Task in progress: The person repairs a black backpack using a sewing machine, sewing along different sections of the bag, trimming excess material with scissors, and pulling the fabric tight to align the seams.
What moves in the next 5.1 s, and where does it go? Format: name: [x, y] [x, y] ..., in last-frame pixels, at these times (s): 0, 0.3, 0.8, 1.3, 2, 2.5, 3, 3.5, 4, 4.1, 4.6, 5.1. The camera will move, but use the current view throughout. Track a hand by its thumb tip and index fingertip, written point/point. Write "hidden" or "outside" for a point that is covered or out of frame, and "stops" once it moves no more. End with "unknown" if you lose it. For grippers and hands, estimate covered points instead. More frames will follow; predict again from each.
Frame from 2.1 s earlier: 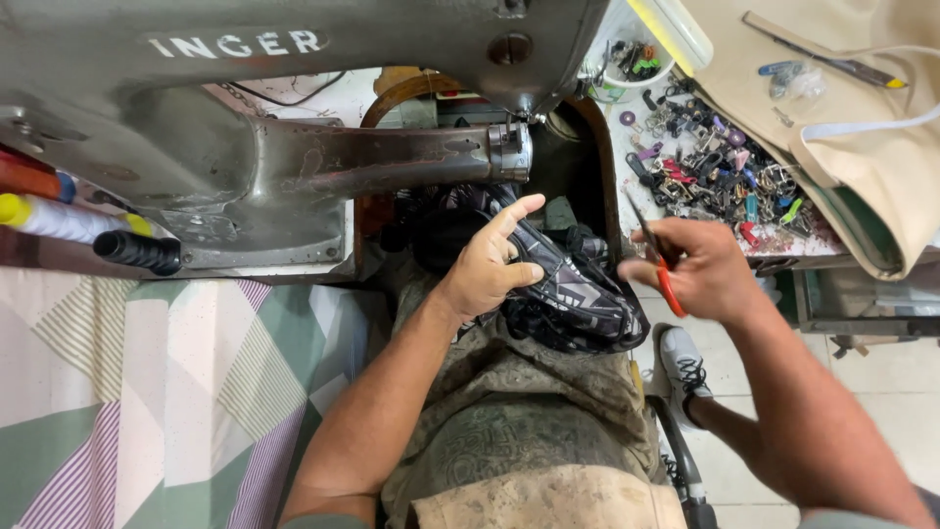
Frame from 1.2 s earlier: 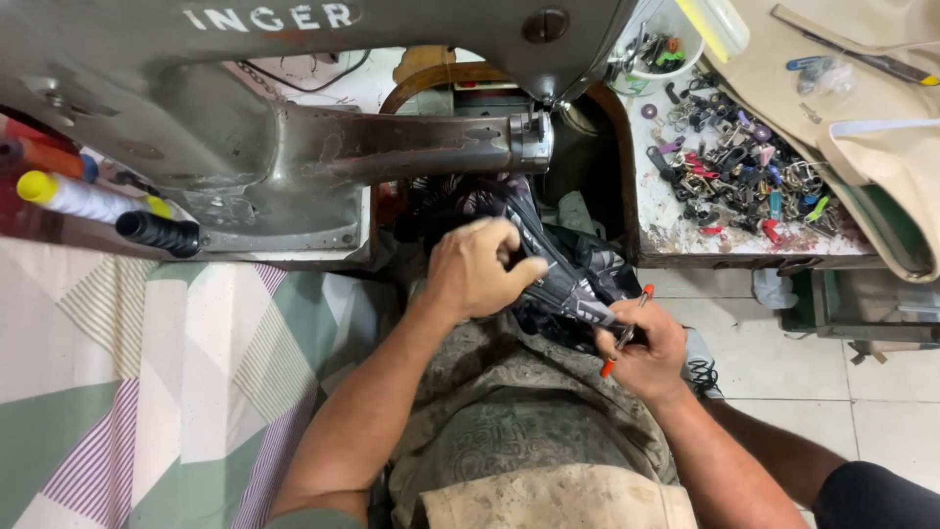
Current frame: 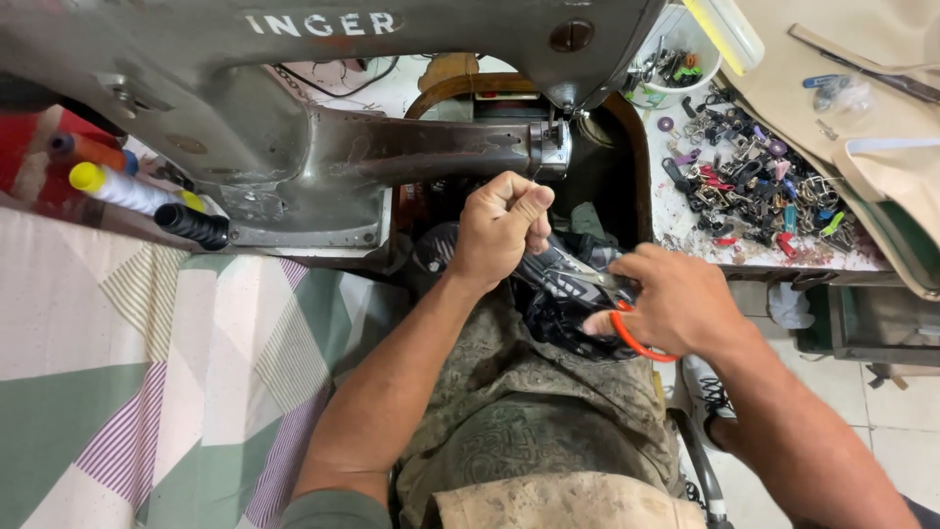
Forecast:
black patterned backpack: [555, 291] [563, 295] [556, 278] [535, 269] [534, 280] [529, 287] [544, 281] [545, 284] stops
orange-handled scissors: [617, 306] [591, 268] [606, 305] [670, 332] [680, 346] [649, 315] [663, 321] [675, 324] [667, 332] [668, 327] [669, 327] [668, 341]
left hand: [550, 186]/[547, 213] [551, 172]/[546, 196] [529, 220]/[512, 180] [578, 357]/[597, 341] [620, 365]/[624, 315] [606, 373]/[576, 279] [603, 323]/[564, 266] [601, 335]/[583, 278] [602, 294]/[593, 299] [579, 271]/[576, 281] [587, 298]/[584, 266] [590, 282]/[599, 284]
right hand: [587, 328]/[615, 276] [563, 298]/[590, 239] [579, 308]/[589, 278] [618, 317]/[645, 304] [639, 338]/[661, 333] [613, 303]/[614, 292] [609, 318]/[647, 299] [615, 337]/[645, 294] [608, 341]/[634, 300] [612, 338]/[637, 298] [616, 335]/[642, 293] [620, 346]/[637, 309]

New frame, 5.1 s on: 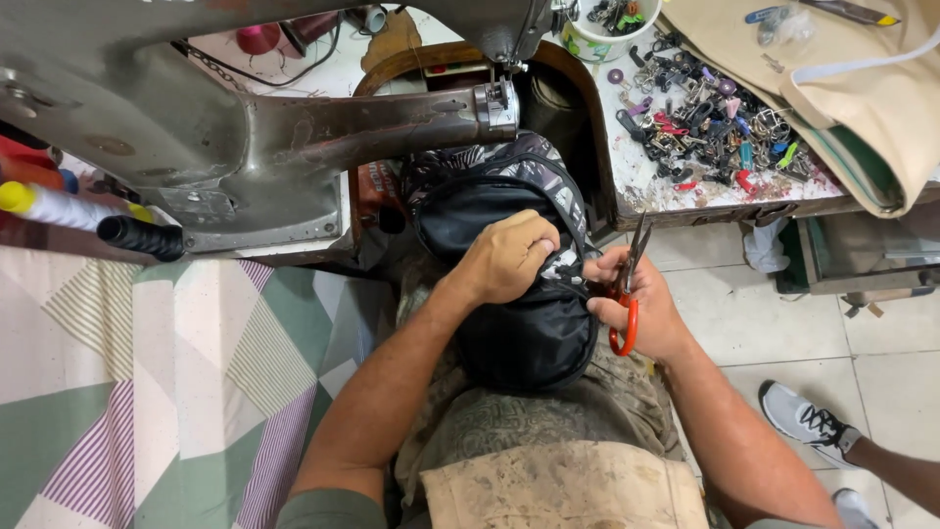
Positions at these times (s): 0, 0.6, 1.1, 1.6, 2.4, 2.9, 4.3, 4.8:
black patterned backpack: [502, 257] [507, 259] [502, 261] [505, 258] [494, 250] [513, 262] [505, 246] [499, 221]
orange-handled scissors: [629, 289] [622, 280] [611, 277] [622, 272] [808, 66] [827, 78] stops
left hand: [550, 243]/[559, 245] [549, 241]/[554, 250] [549, 243]/[553, 252] [550, 241]/[556, 249] [515, 285]/[514, 259] [498, 261]/[489, 199] [520, 291]/[535, 251] [505, 305]/[509, 236]
right hand: [590, 304]/[602, 266] [619, 322]/[623, 260] [612, 310]/[606, 258] [637, 301]/[618, 256] [799, 86]/[828, 46] [633, 218]/[639, 176] [559, 277]/[564, 237] [552, 252]/[563, 255]

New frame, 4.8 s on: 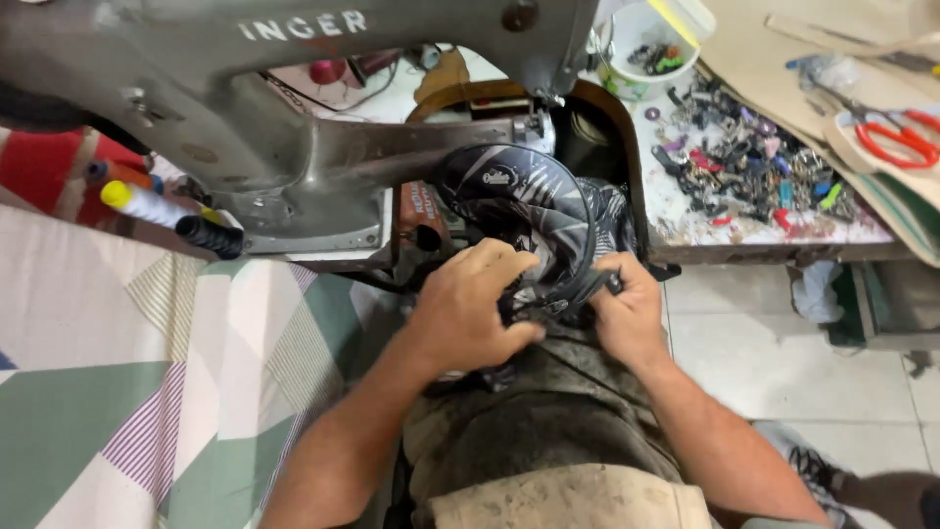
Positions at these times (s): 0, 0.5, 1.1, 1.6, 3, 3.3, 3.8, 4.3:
black patterned backpack: [532, 242] [540, 253] [547, 260] [532, 301] [532, 333] [535, 330] [542, 326] [545, 315]
left hand: [532, 322]/[541, 256] [571, 290]/[577, 265] [571, 314]/[573, 283] [542, 350]/[538, 294] [611, 281]/[601, 273] [638, 277]/[620, 283] [652, 273]/[647, 277] [625, 364]/[618, 278]
right hand: [583, 277]/[593, 281] [589, 295]/[592, 261] [618, 284]/[619, 285] [628, 284]/[638, 283] [612, 313]/[619, 305] [649, 337]/[636, 303] [638, 306]/[654, 282] [642, 331]/[669, 288]

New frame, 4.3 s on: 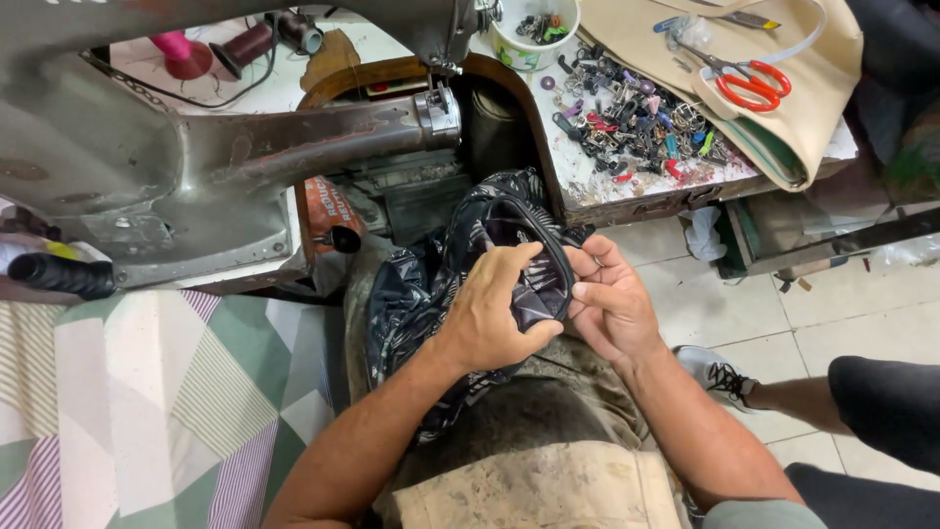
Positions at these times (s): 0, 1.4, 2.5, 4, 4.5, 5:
black patterned backpack: [477, 294] [481, 302] [486, 310] [470, 278] [470, 275] [484, 268]
small dark zipper pull: hidden hidden hidden hidden [561, 261] [634, 181]
left hand: [561, 326]/[541, 244] [547, 282]/[577, 245] [506, 299]/[574, 258] [530, 315]/[534, 277] [540, 278]/[540, 267] [525, 273]/[525, 269]
right hand: [571, 292]/[588, 246] [586, 275]/[603, 230] [586, 279]/[606, 236] [566, 261]/[597, 282] [562, 266]/[606, 274] [628, 186]/[641, 174]

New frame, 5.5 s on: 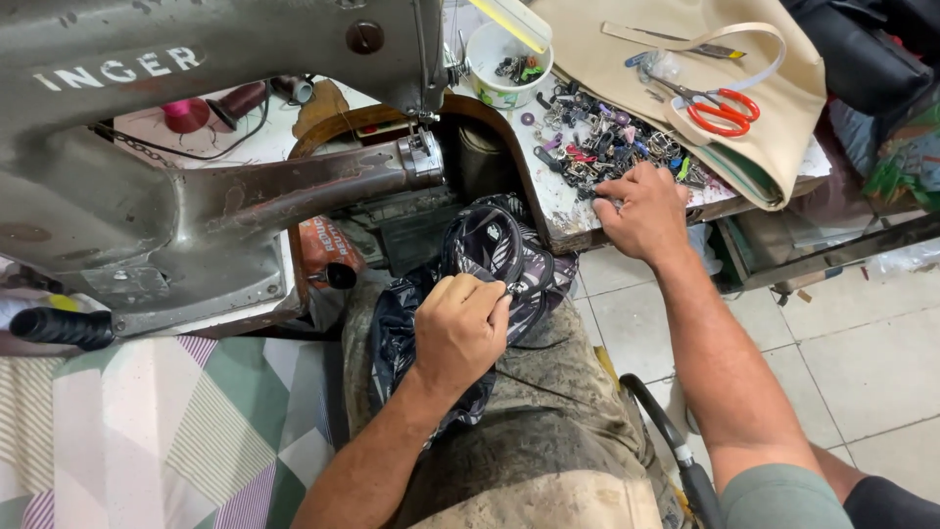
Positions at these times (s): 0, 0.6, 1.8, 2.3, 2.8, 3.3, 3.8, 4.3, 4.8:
black patterned backpack: [470, 298] [462, 298] [451, 310] [457, 311] [461, 308] [449, 308] [454, 310] [411, 350] [434, 365]
small dark zipper pull: [575, 239] [528, 277] [553, 253] [566, 232] hidden hidden hidden hidden hidden
left hand: [505, 293]/[503, 288] [499, 289]/[496, 284] [485, 294]/[482, 288] [486, 295]/[482, 289] [484, 295]/[481, 289] [483, 292]/[479, 287] [472, 315]/[471, 306] [305, 461]/[308, 448] [524, 475]/[517, 475]
right hand: [599, 204]/[602, 195] [533, 277]/[547, 272] [554, 255]/[549, 253] [555, 225]/[564, 227] [569, 207]/[570, 213] [492, 306]/[502, 277] [516, 250]/[519, 242] [498, 365]/[495, 385] [499, 331]/[495, 340]

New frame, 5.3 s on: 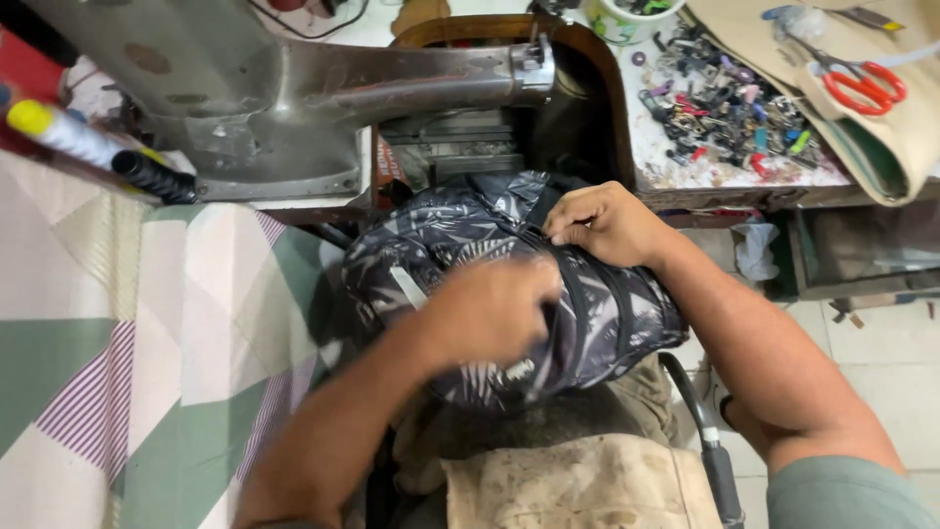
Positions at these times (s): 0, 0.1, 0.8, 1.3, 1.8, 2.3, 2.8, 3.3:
black patterned backpack: [514, 287] [520, 296] [524, 254] [537, 262] [523, 244] [506, 275] [511, 276] [523, 276]
small dark zipper pull: hidden hidden [656, 296] [659, 334] [653, 285] [648, 245] [598, 228] hidden
left hand: [544, 336]/[542, 315] [527, 237]/[546, 208] [513, 177]/[532, 157] [607, 209]/[627, 216] [540, 184]/[568, 147] [474, 357]/[451, 362] [597, 372]/[591, 371] [601, 385]/[566, 395]
right hand: [547, 242]/[548, 240] [560, 247]/[564, 245] [600, 294]/[624, 311] [609, 305]/[634, 331] [533, 278]/[557, 283] [602, 233]/[613, 236] [580, 232]/[581, 241] [652, 328]/[623, 252]

